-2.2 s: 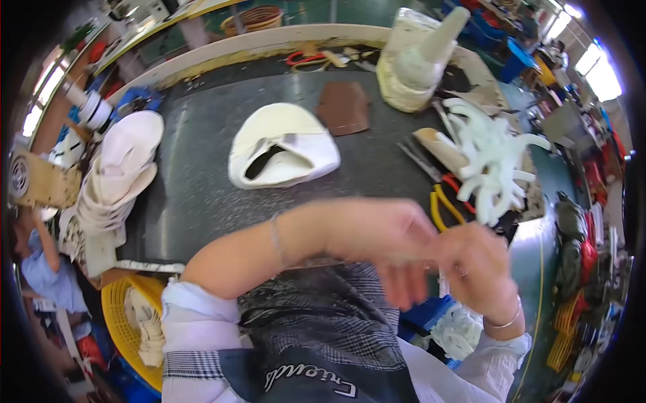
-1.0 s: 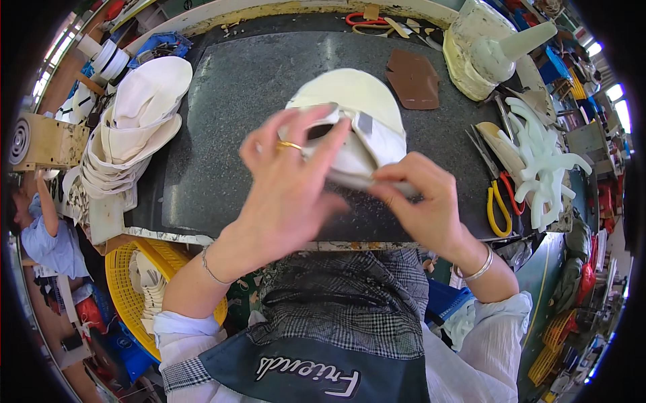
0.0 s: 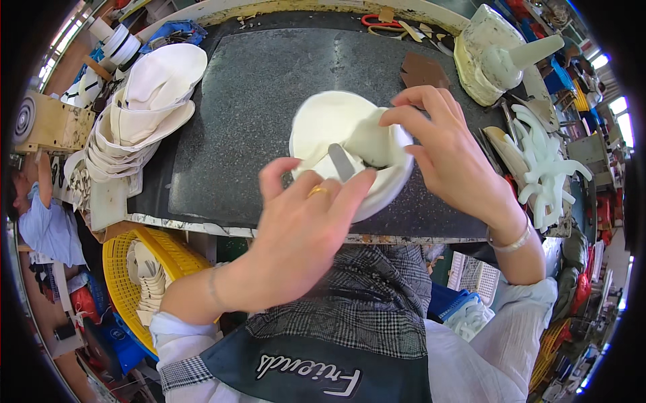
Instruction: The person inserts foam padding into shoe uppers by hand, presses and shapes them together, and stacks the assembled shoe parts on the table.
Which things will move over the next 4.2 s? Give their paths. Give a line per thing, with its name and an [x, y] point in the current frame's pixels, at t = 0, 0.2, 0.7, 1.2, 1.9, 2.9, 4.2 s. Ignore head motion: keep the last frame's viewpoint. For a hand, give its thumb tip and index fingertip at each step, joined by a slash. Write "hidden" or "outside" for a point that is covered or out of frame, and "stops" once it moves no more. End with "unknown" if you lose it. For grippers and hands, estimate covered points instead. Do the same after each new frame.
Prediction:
cream shoe upper: [348, 151] [357, 142] [359, 142] [364, 146] [371, 151] [382, 199] [433, 116]
white foam padding strip: [396, 183] [381, 202] [374, 196] [392, 210] [378, 201] [378, 144] hidden
left hand: [335, 226]/[364, 182] [365, 217]/[366, 182] [352, 186]/[353, 172] [354, 244]/[362, 232] [368, 176]/[375, 164] [317, 199]/[339, 162] [401, 171]/[414, 136]
right hand: [406, 147]/[399, 124] [399, 212]/[386, 167] [396, 207]/[397, 186] [403, 211]/[396, 187] [400, 223]/[400, 208] [422, 222]/[444, 130] [456, 177]/[415, 116]

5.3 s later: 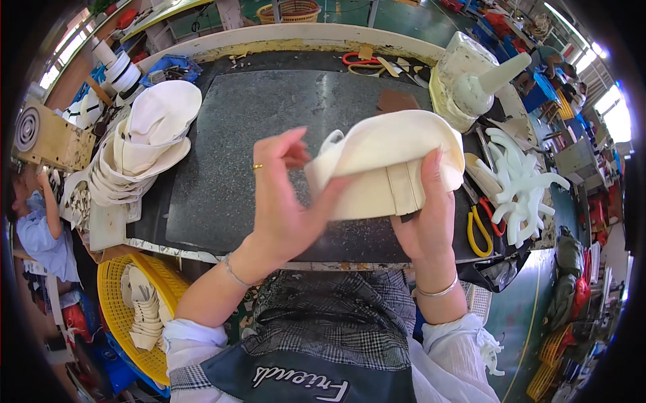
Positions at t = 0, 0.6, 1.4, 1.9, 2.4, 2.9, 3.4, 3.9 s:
cream shoe upper: [389, 166] [382, 178] [373, 184] [379, 186] [400, 216] [404, 182] [390, 174] [386, 186]
left hand: [330, 167]/[303, 132] [348, 160]/[350, 151] [340, 141]/[338, 142] [349, 146]/[348, 149] [385, 200]/[378, 195] [385, 231]/[374, 172] [367, 219]/[358, 193] [378, 232]/[375, 201]
right hand: [430, 151]/[410, 129] [376, 193]/[365, 168] [379, 213]/[370, 178] [381, 228]/[376, 188] [393, 243]/[380, 205] [398, 226]/[392, 186] [390, 219]/[388, 187] [385, 221]/[388, 177]

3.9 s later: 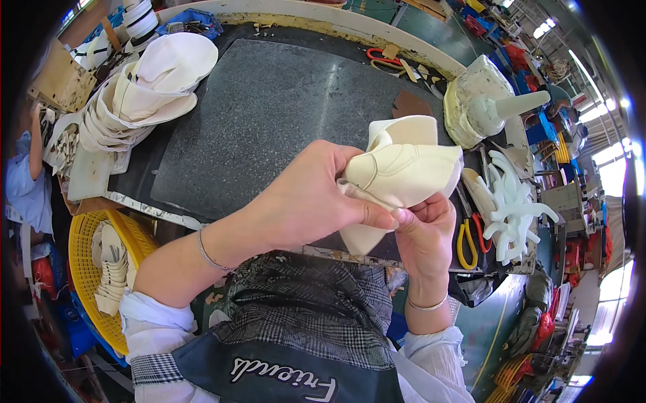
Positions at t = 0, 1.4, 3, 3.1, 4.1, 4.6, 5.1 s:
cream shoe upper: [402, 179] [418, 167] [421, 187] [421, 189] [433, 173] [447, 175] [440, 183]
left hand: [390, 223]/[388, 193] [398, 150]/[402, 150] [385, 238]/[401, 222] [386, 237]/[401, 221] [398, 203]/[394, 188] [394, 197]/[395, 183] [372, 196]/[395, 191]
right hand: [396, 214]/[401, 172] [448, 199]/[425, 163] [470, 172]/[444, 147] [471, 173]/[445, 147] [441, 194]/[457, 158] [416, 199]/[455, 169] [398, 211]/[401, 184]

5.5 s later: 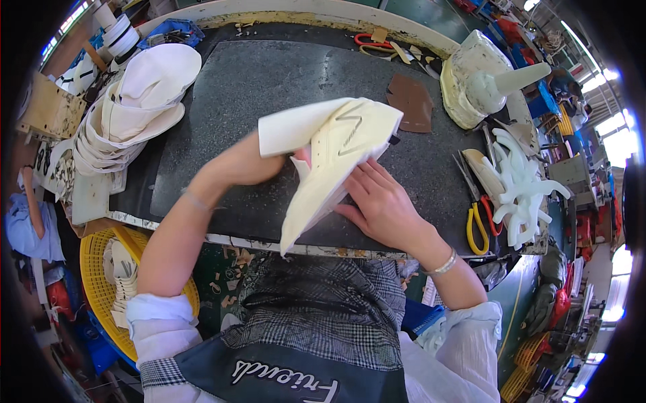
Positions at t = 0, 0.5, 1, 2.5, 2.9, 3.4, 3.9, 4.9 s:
cream shoe upper: [333, 156] [307, 150] [303, 167] [301, 174] [319, 169] [332, 123] [353, 186] [353, 186]
left hand: [288, 148]/[304, 146] [294, 183]/[302, 170] [300, 179]/[294, 146] [295, 249]/[313, 217] [301, 237]/[323, 206] [329, 145]/[331, 118] [341, 153]/[336, 146] [336, 138]/[336, 109]
right hand: [345, 205]/[348, 168] [343, 206]/[343, 173] [349, 155]/[338, 139] [329, 254]/[324, 180] [370, 181]/[370, 153] [357, 211]/[354, 155] [385, 192]/[374, 160] [392, 187]/[367, 148]

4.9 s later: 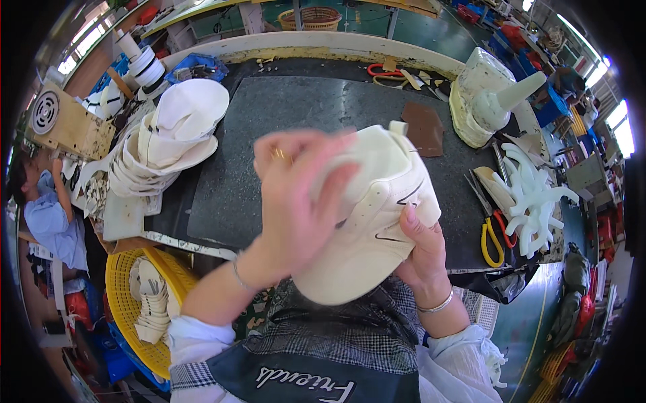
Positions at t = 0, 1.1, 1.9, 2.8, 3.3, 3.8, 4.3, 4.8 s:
cream shoe upper: [368, 212] [374, 179] [304, 173] [319, 180] [367, 177] [358, 177] [355, 182] [341, 189]
left hand: [351, 171]/[349, 146] [364, 200]/[371, 186] [293, 215]/[307, 205] [304, 197]/[294, 172] [294, 187]/[311, 164] [325, 171]/[332, 154] [322, 210]/[344, 190] [270, 199]/[298, 162]
right hand: [402, 210]/[380, 176] [397, 195]/[382, 165] [347, 214]/[338, 193] [347, 206]/[358, 203] [358, 237]/[341, 215] [370, 215]/[379, 170] [374, 203]/[356, 191] [322, 254]/[315, 201]

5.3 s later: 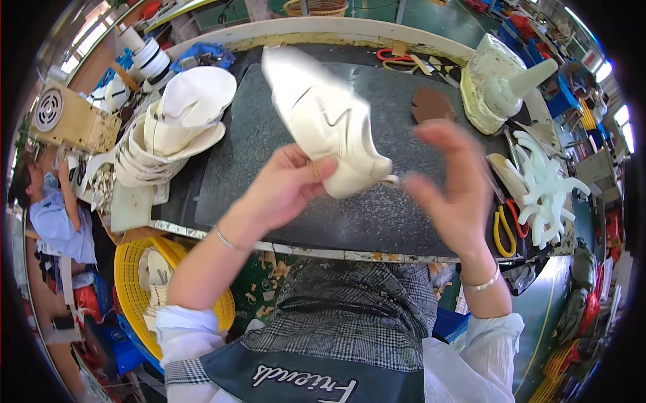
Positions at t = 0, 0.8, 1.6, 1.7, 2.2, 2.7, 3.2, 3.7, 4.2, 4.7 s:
cream shoe upper: [325, 123] [359, 147] [304, 113] [217, 91] [211, 93] [194, 92] [176, 117] [194, 94] stops
stack of cream shoe uppers: [174, 126] [174, 126] [174, 126] [174, 126] [183, 128] [157, 108] [161, 118] [178, 98] stops
pile of white foam strips: [545, 189] [545, 189] [545, 189] [545, 189] [545, 189] [545, 189] [545, 189] [539, 192] [566, 189] [569, 192]
left hand: [331, 159]/[342, 150] [341, 145]/[352, 131] [233, 93]/[233, 80] [179, 100]/[172, 87] [120, 152]/[103, 173] [103, 133]/[93, 136] [126, 138]/[123, 139] [259, 111]/[256, 75] [506, 200]/[522, 194] [461, 168]/[475, 152]
right hand: [425, 170]/[443, 139] [401, 250]/[390, 238] [413, 185]/[406, 173] [409, 183]/[401, 172] [207, 132]/[225, 81] [134, 149]/[131, 124] [166, 137]/[170, 106] [543, 210]/[555, 183] [570, 213]/[576, 194] [526, 208]/[532, 196]

